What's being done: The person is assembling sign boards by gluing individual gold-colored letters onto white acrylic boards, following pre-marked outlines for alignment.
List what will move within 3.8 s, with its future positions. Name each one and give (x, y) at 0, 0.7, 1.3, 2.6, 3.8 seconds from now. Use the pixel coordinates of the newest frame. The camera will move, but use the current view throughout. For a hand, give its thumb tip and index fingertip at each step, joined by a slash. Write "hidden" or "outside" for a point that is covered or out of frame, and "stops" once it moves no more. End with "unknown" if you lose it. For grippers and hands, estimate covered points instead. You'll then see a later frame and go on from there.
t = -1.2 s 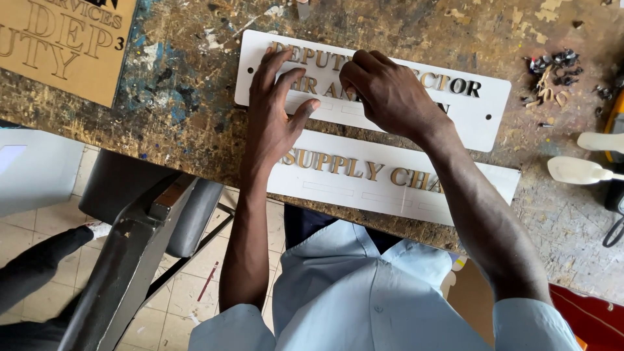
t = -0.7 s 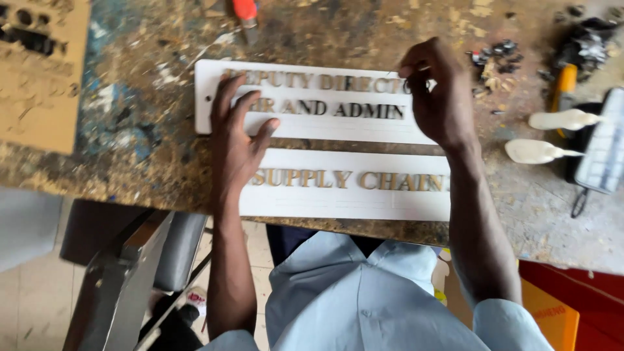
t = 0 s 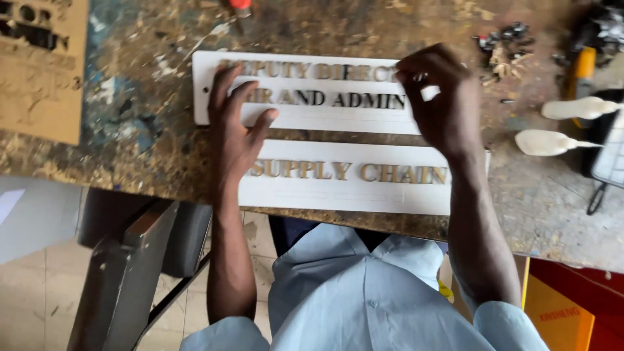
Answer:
left hand: (274, 112)/(259, 87) (272, 107)/(257, 85) (272, 107)/(256, 84) (269, 111)/(258, 87) (232, 108)/(227, 91)
right hand: (403, 75)/(395, 70) (289, 87)/(289, 90) (291, 87)/(290, 91) (355, 83)/(351, 82) (265, 89)/(267, 89)

